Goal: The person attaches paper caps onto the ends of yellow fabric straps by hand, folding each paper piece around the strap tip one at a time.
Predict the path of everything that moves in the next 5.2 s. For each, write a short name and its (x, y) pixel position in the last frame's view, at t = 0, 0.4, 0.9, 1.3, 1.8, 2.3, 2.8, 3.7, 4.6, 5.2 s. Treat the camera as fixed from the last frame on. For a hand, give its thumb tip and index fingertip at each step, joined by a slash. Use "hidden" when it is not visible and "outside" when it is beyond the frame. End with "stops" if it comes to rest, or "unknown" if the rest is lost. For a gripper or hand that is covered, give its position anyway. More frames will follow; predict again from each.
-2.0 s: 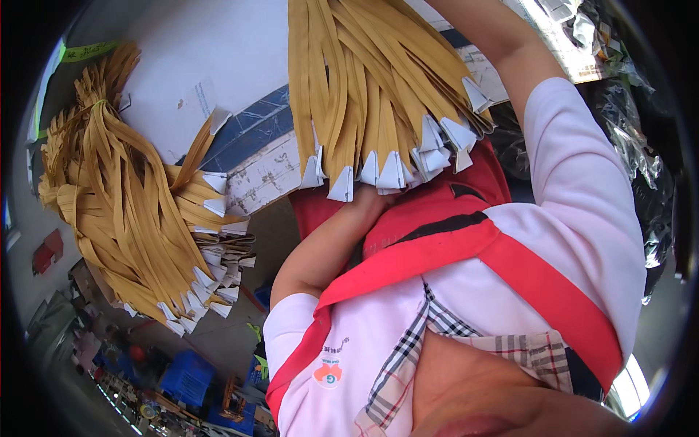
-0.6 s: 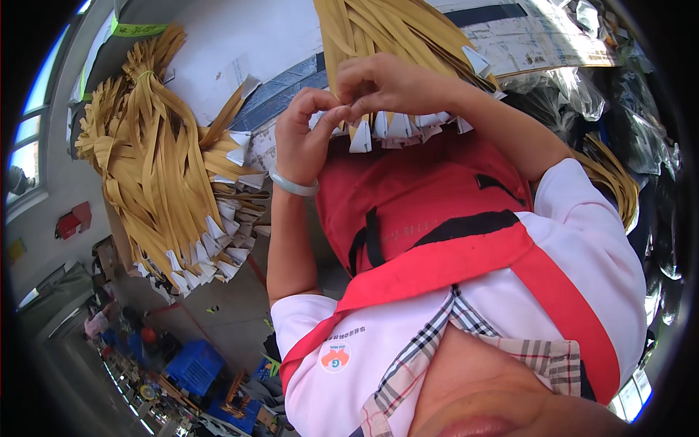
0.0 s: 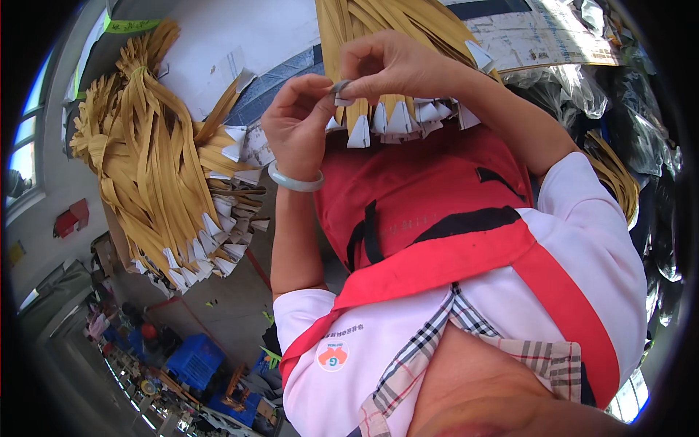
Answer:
yellow strap with paper cap: (330, 55) (330, 65) (221, 66) (232, 31) (232, 31) (232, 31) (232, 31) (232, 31) hidden hidden
yellow strap with paper cap: hidden hidden hidden (313, 56) (332, 53) (331, 47) (336, 44) (333, 58) (216, 44) (216, 44)
yellow strap with paper cap: hidden hidden hidden hidden hidden hidden hidden hidden (337, 73) (332, 54)
left hand: (337, 97)/(326, 80) (340, 100)/(334, 93) (186, 125)/(174, 123) (326, 122)/(324, 111) (344, 107)/(342, 96) (336, 101)/(334, 93) (326, 108)/(324, 101) (337, 95)/(333, 94) (346, 135)/(344, 131) (348, 110)/(345, 94)
right hand: (349, 101)/(351, 97) (345, 91)/(342, 88) (388, 48)/(392, 55) (360, 105)/(364, 101) (351, 101)/(355, 98) (348, 100)/(344, 92) (343, 108)/(338, 101) (347, 74)/(352, 82) (366, 136)/(361, 125) (360, 99)/(360, 102)

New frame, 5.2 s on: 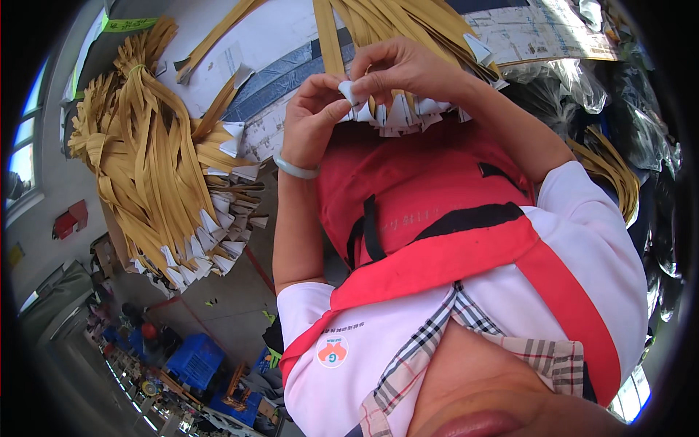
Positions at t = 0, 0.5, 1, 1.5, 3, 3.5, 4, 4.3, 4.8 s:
yellow strap with paper cap: (330, 44) (330, 41) (330, 42) (331, 49) (294, 30) stops
yellow strap with paper cap: hidden hidden hidden hidden (323, 39) (318, 37) (328, 40) (324, 55) (225, 25)
left hand: (346, 101)/(343, 86) (347, 96)/(327, 85) (341, 87)/(344, 89) (353, 97)/(340, 98) (331, 101)/(318, 81) (323, 94)/(314, 88) (317, 89)/(314, 82) (313, 96)/(307, 100) (352, 127)/(358, 111)
right hand: (359, 90)/(359, 93) (360, 102)/(362, 96) (347, 84)/(354, 75) (357, 81)/(359, 86) (334, 90)/(337, 85) (333, 91)/(337, 84) (333, 70)/(327, 69) (348, 64)/(355, 69) (364, 71)/(370, 70)

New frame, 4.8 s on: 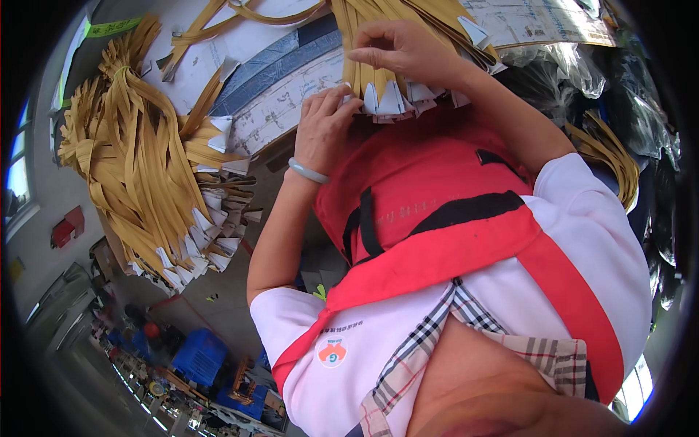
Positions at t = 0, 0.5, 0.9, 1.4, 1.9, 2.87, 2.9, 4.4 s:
yellow strap with paper cap: (346, 49) (334, 38) (340, 22) (341, 20) (326, 40) hidden hidden hidden
left hand: (344, 116)/(350, 99) (335, 99)/(329, 96) (326, 84)/(322, 73) (318, 70)/(312, 64) (328, 85)/(324, 89) (378, 31)/(369, 34) (371, 29)/(366, 31) (348, 71)/(339, 66)
right hand: (355, 57)/(362, 56) (343, 89)/(339, 87) (339, 82)/(344, 79) (327, 66)/(332, 62) (334, 70)/(336, 70) (395, 49)/(399, 45) (397, 48)/(401, 44) (368, 112)/(357, 98)

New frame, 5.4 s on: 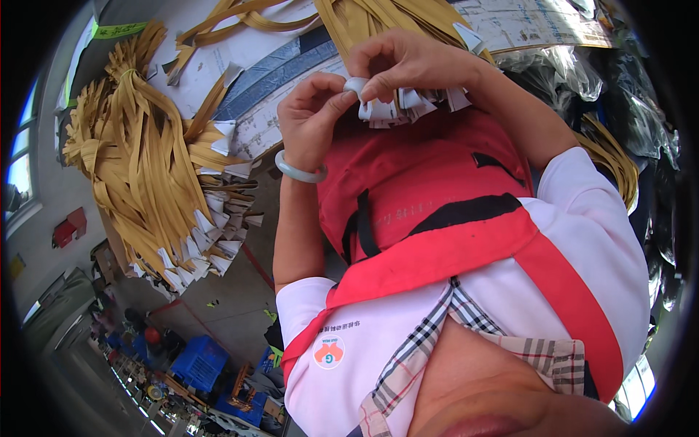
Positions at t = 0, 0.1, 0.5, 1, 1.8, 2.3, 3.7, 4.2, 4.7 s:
yellow strap with paper cap: (337, 38) (338, 40) (332, 37) (307, 44) hidden hidden hidden hidden hidden
yellow strap with paper cap: hidden hidden hidden hidden (355, 62) (355, 62) (345, 34) (339, 53) hidden
left hand: (352, 94)/(347, 86) (346, 88)/(340, 82) (336, 77)/(328, 71) (270, 92)/(263, 96) (365, 117)/(358, 109) (359, 121)/(356, 114) (341, 89)/(332, 88) (336, 89)/(330, 94) (329, 113)/(328, 106)
right hand: (365, 99)/(366, 91) (360, 96)/(366, 86) (348, 65)/(348, 59) (375, 31)/(383, 38) (378, 109)/(375, 101) (376, 108)/(376, 101) (346, 76)/(350, 69) (354, 70)/(361, 74) (416, 116)/(411, 104)

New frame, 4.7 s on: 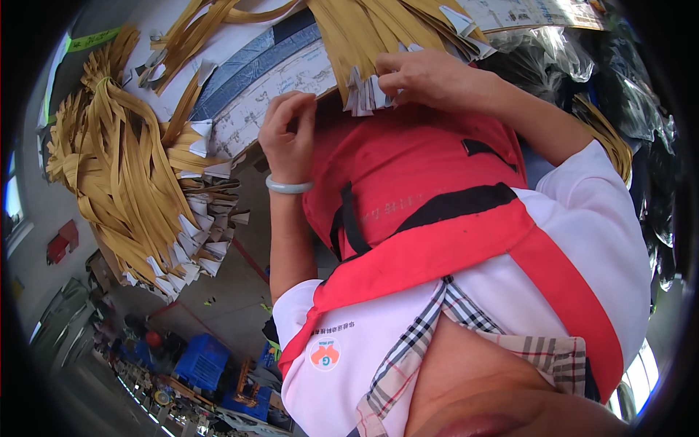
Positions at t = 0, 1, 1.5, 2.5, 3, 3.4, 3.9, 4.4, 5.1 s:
yellow strap with paper cap: (369, 49) (324, 22) (318, 37) hidden hidden hidden hidden hidden hidden
yellow strap with paper cap: hidden hidden hidden (342, 47) (334, 35) (325, 25) (323, 24) (323, 19) (319, 43)
left hand: (307, 104)/(305, 97) (319, 75)/(315, 74) (307, 78)/(308, 71) (365, 108)/(377, 86) (338, 95)/(334, 84) (323, 87)/(318, 81) (330, 92)/(324, 80) (312, 70)/(302, 77) (307, 78)/(300, 85)
right hand: (400, 101)/(393, 89) (330, 71)/(336, 61) (332, 61)/(329, 61) (364, 51)/(372, 50) (349, 81)/(340, 75) (335, 79)/(330, 69) (337, 79)/(337, 73) (319, 67)/(327, 59) (334, 51)/(343, 54)

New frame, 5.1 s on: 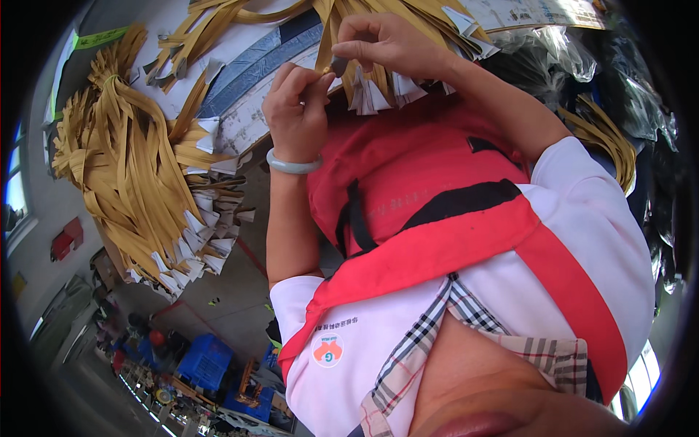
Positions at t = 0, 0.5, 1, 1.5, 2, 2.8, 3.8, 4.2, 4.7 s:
yellow strap with paper cap: hidden (352, 48) (338, 37) (333, 26) (331, 26) (330, 37) hidden hidden hidden
yellow strap with paper cap: hidden hidden hidden hidden hidden hidden (339, 39) (325, 30) (315, 20)
left hand: (314, 75)/(308, 83) (366, 104)/(377, 92) (347, 89)/(342, 78) (335, 93)/(328, 81) (337, 82)/(328, 73) (332, 76)/(321, 77) (361, 91)/(361, 83) (336, 82)/(329, 75) (314, 62)/(306, 58)
right hand: (340, 49)/(350, 53) (370, 58)/(379, 56) (359, 75)/(350, 72) (350, 87)/(347, 77) (343, 75)/(349, 70) (333, 57)/(337, 59) (375, 71)/(375, 63) (345, 82)/(338, 71) (327, 63)/(333, 53)

